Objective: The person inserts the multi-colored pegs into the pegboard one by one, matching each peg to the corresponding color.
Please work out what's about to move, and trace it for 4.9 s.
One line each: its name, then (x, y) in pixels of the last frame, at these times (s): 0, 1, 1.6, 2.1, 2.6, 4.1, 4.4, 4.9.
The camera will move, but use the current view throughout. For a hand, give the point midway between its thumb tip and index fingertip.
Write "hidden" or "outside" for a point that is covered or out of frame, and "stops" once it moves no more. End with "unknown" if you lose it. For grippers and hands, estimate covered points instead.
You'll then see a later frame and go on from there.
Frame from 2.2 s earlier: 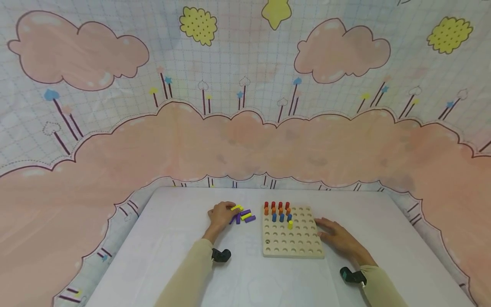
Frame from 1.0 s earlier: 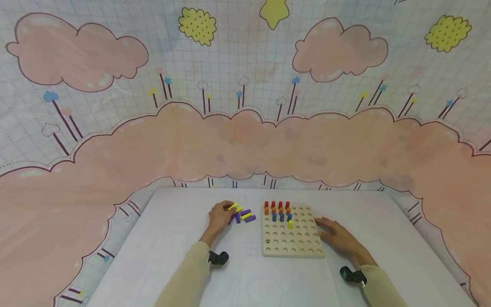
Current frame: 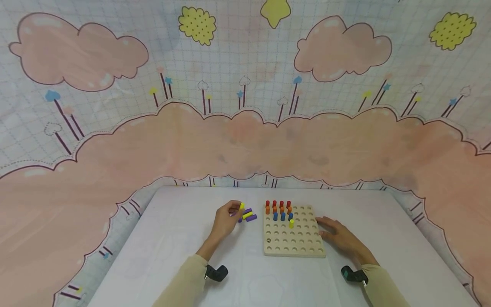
yellow peg: (242, 206) (272, 216) (282, 220) (284, 221) stops
left hand: (238, 207) (268, 215) (277, 220) (280, 221) (279, 221) (236, 207) stops

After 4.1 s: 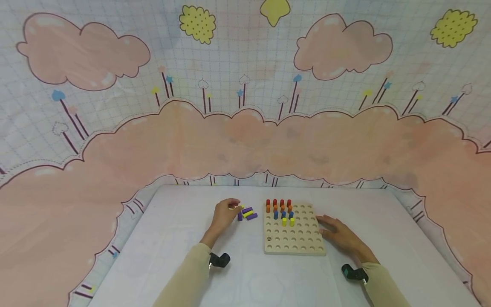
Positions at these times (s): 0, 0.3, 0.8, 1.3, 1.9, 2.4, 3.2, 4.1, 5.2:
yellow peg: (241, 207) (241, 207) (239, 208) (237, 206) (240, 206) (256, 213) (273, 219) (277, 219) (276, 222)
left hand: (236, 205) (233, 206) (234, 207) (233, 206) (236, 205) (252, 214) (268, 219) (271, 219) (255, 213)

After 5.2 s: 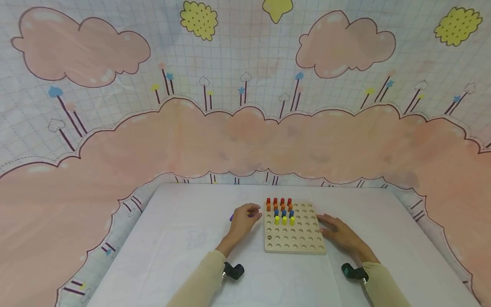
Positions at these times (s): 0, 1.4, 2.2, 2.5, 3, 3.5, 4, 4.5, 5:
yellow peg: hidden (248, 212) (243, 205) (239, 204) (238, 207) (249, 208) (260, 210) (267, 214) (269, 218)
left hand: (256, 211) (240, 214) (235, 207) (232, 205) (233, 205) (244, 205) (256, 209) (263, 213) (265, 217)

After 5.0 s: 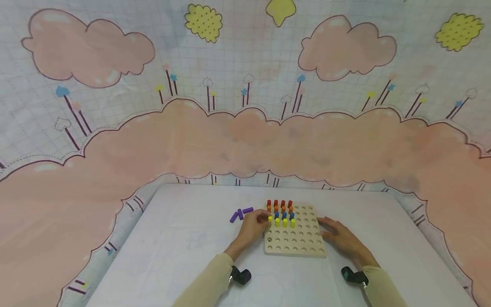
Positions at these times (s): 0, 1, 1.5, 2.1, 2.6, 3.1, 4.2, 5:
purple peg: (234, 217) (234, 217) (234, 217) (236, 213) (234, 214) (230, 210) (255, 210) (282, 222)
left hand: (266, 219) (248, 209) (231, 207) (231, 213) (229, 215) (226, 210) (251, 209) (279, 223)

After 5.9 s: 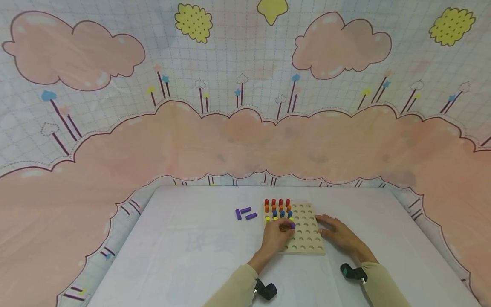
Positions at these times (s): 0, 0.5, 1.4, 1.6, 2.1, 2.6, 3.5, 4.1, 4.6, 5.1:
purple peg: (238, 215) (238, 215) (238, 215) (238, 215) (238, 215) (238, 215) (236, 213) (236, 213) (248, 214) (265, 221)
left hand: (289, 227) (289, 228) (265, 217) (251, 214) (230, 208) (231, 210) (233, 213) (234, 212) (245, 215) (262, 221)

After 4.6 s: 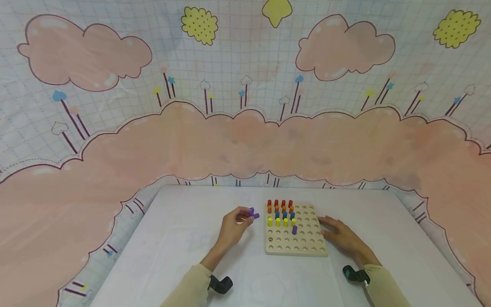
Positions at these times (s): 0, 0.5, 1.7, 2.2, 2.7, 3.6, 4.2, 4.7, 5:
purple peg: (251, 213) (268, 220) (286, 227) stops
left hand: (247, 215) (265, 220) (282, 227) (283, 228) (283, 229) (257, 214) (243, 208) (240, 209) (240, 211)

